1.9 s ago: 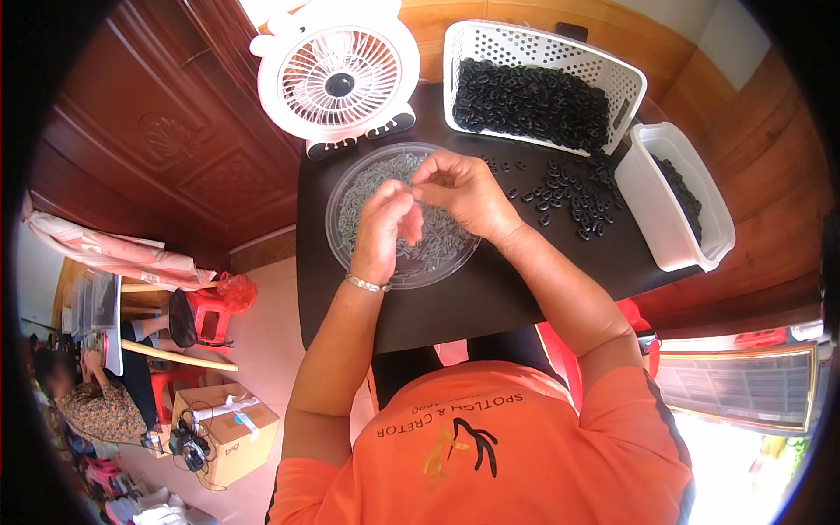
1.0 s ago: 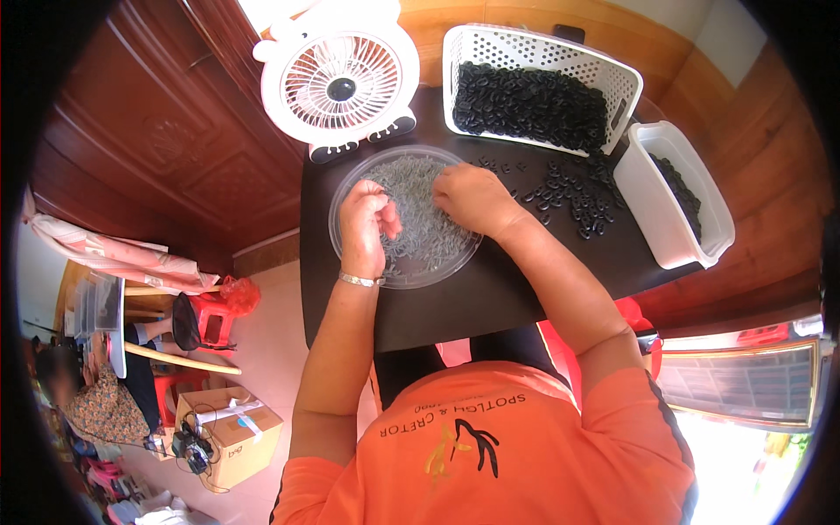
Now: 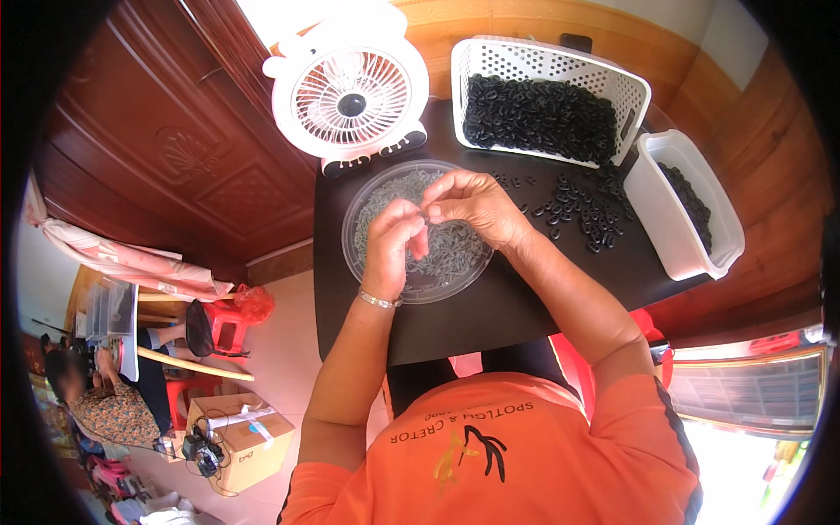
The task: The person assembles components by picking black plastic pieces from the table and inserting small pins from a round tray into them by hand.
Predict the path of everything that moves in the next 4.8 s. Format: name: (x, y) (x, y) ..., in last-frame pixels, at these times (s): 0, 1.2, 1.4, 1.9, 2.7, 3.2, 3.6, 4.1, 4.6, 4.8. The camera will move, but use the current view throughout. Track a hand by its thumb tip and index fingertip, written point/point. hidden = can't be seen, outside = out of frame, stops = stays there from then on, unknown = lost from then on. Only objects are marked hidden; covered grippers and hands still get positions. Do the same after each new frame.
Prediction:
black oval plastic piece: hidden hidden hidden hidden (402, 210) (405, 210) (433, 230) (415, 221) (423, 222) (423, 221)
small black plastic clip: hidden hidden hidden hidden hidden hidden (449, 184) (426, 207) stops
right hand: (434, 209)/(428, 197) (435, 212)/(428, 203) (433, 218)/(425, 212) (432, 218)/(427, 215) (523, 197)/(524, 183) (521, 211)/(522, 199) (454, 187)/(447, 176) (433, 211)/(433, 204) (439, 199)/(435, 195) (438, 201)/(433, 195)

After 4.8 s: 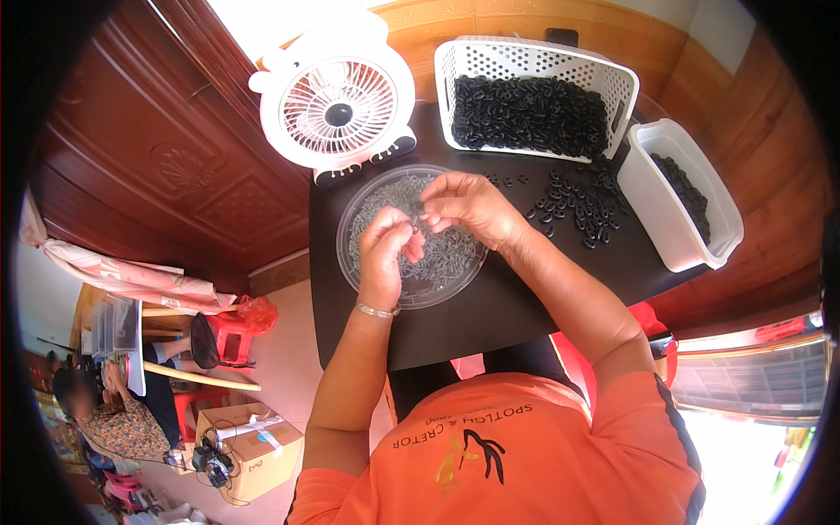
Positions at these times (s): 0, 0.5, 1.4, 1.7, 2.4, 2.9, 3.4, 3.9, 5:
right hand: (428, 206)/(423, 200) (421, 208)/(413, 202) (428, 208)/(417, 201) (425, 212)/(415, 205) (419, 218)/(412, 210) (416, 234)/(413, 210) (415, 243)/(404, 216) (411, 243)/(407, 215) (413, 236)/(418, 224)

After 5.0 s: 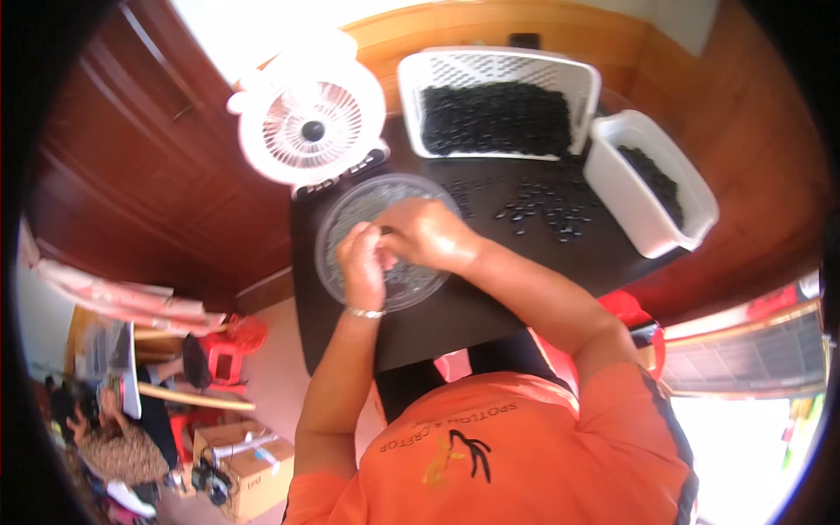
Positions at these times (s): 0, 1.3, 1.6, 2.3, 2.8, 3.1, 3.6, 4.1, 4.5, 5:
left hand: (369, 228)/(381, 238) (383, 215)/(390, 221) (348, 214)/(354, 219) (312, 305)/(294, 292) (327, 306)/(314, 296) (332, 304)/(319, 296) (328, 319)/(318, 310) (337, 313)/(326, 304) (344, 324)/(334, 308) (335, 326)/(328, 310)
right hand: (384, 245)/(389, 233) (536, 255)/(538, 248) (527, 260)/(526, 255) (522, 255)/(522, 250) (522, 264)/(525, 259) (523, 287)/(532, 285) (465, 311)/(467, 300) (477, 326)/(481, 320) (481, 319)/(485, 316) (470, 316)/(472, 315)

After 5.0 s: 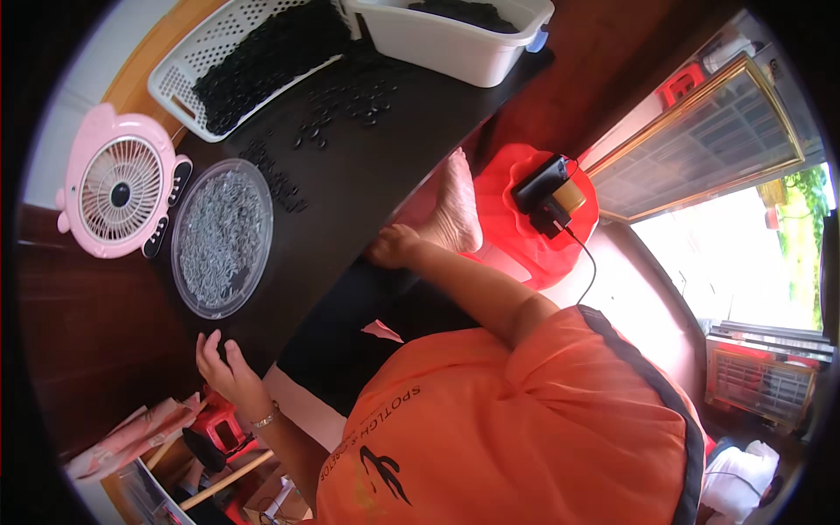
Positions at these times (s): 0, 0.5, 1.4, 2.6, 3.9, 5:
black oval plastic piece: hidden hidden (380, 85) hidden (185, 243) (202, 238)
left hand: (227, 344)/(216, 333) (225, 345)/(212, 337) (155, 269)/(159, 260) (187, 244)/(190, 242) (185, 243)/(199, 247) (200, 245)/(213, 256)
right hand: (361, 252)/(366, 249) (345, 258)/(338, 257) (382, 100)/(385, 81) (277, 127)/(275, 120) (239, 225)/(232, 221) (199, 227)/(218, 226)

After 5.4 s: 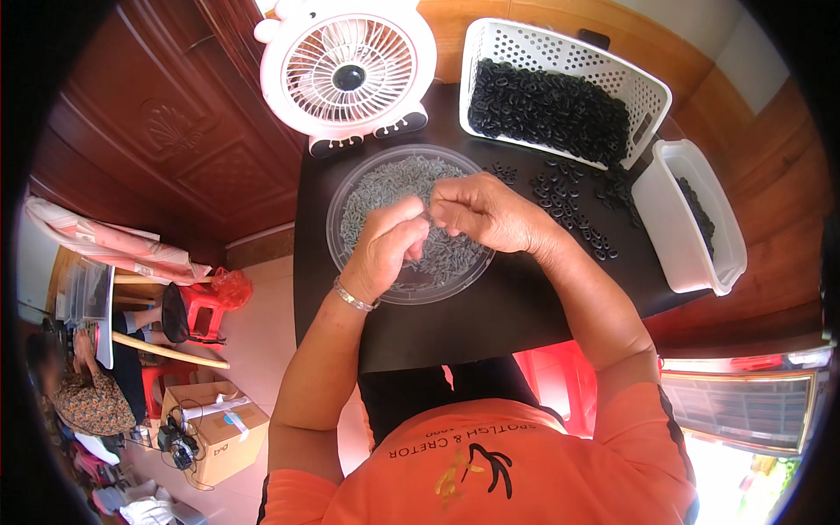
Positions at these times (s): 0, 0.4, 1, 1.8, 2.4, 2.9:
black oval plastic piece: (425, 217) (419, 212) (411, 206) (413, 209) stops
small black plastic clip: hidden hidden hidden (507, 159) (419, 203) (424, 207)
left hand: (420, 222)/(414, 240) (421, 222)/(418, 243) (408, 211)/(405, 230) stops
right hand: (437, 212)/(450, 220) (432, 213)/(442, 218) (531, 144)/(534, 146) (517, 168)/(515, 163) (428, 210)/(417, 201) (430, 219)/(426, 202)

